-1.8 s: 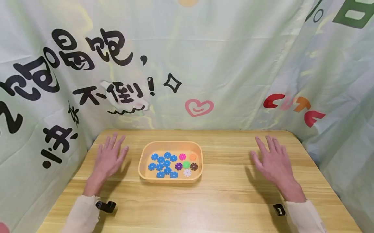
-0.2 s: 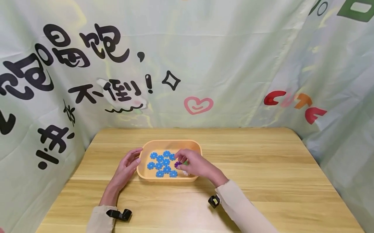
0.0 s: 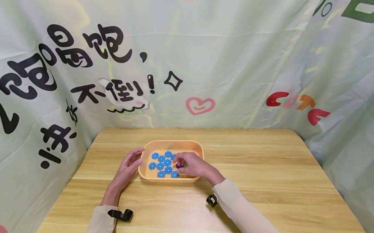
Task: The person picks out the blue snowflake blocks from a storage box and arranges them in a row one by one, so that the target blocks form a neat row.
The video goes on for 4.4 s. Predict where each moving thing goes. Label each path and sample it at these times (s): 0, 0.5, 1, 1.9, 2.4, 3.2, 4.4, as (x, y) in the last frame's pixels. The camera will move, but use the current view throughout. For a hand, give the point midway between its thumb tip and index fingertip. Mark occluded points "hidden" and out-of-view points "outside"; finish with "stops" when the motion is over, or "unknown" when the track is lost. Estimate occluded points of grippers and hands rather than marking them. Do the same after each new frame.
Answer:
blue snowflake block: (175, 175) (175, 175) (174, 172) (185, 158) (198, 155) (213, 148) (214, 155)
right hand: (178, 169) (177, 175) (177, 172) (187, 158) (200, 155) (216, 149) (217, 156)

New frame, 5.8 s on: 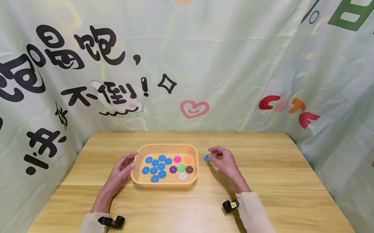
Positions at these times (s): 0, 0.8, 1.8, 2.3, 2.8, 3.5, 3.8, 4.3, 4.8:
blue snowflake block: (168, 161) (168, 161) (168, 161) (168, 161) (168, 161) (168, 162) (169, 156) (175, 149) (181, 151)
right hand: (212, 154) (194, 154) (171, 158) (169, 161) (169, 163) (169, 162) (170, 155) (177, 148) (182, 153)

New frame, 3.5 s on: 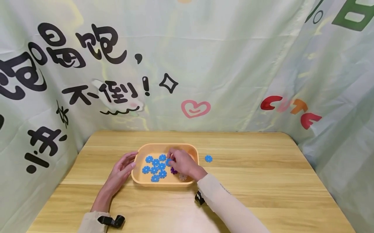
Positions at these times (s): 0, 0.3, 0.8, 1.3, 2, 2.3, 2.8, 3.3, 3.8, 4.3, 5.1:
blue snowflake block: (169, 162) (170, 156) (176, 149) (182, 151) (192, 156) (195, 155) (203, 153) (215, 151) (218, 155) (217, 159) (217, 159)
right hand: (170, 162) (171, 155) (178, 148) (183, 153) (193, 157) (198, 158) (206, 154) (217, 152) (221, 156) (221, 159) (220, 159)

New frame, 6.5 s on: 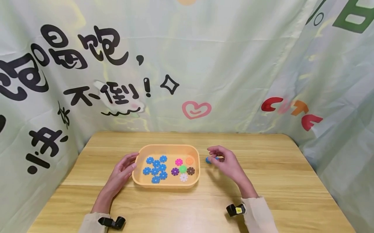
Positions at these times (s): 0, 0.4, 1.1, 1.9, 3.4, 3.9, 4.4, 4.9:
blue snowflake block: (162, 167) (162, 167) (162, 167) (162, 167) (162, 167) (164, 162) (168, 158) (173, 158)
right hand: (211, 155) (201, 159) (178, 161) (166, 165) (165, 167) (166, 161) (169, 157) (175, 160)

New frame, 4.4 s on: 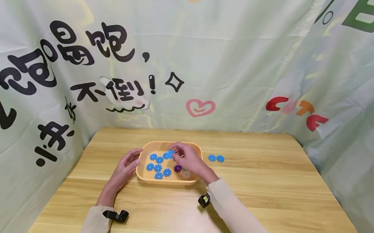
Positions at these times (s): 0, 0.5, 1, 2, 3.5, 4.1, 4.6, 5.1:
blue snowflake block: (171, 155) (177, 155) (187, 157) (209, 152) (230, 153) (231, 158) stops
right hand: (173, 154) (179, 157) (189, 159) (212, 154) (233, 154) (233, 160) stops

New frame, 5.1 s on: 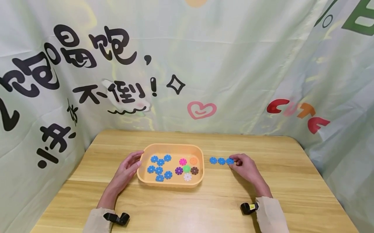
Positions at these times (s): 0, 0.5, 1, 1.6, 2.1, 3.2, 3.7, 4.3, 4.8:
blue snowflake block: (168, 175) (168, 175) (168, 175) (168, 175) (168, 175) (168, 175) (168, 175) (168, 175) (170, 166)
right hand: (233, 163) (234, 163) (229, 156) (211, 159) (192, 162) (171, 168) (169, 174) (170, 177) (172, 166)

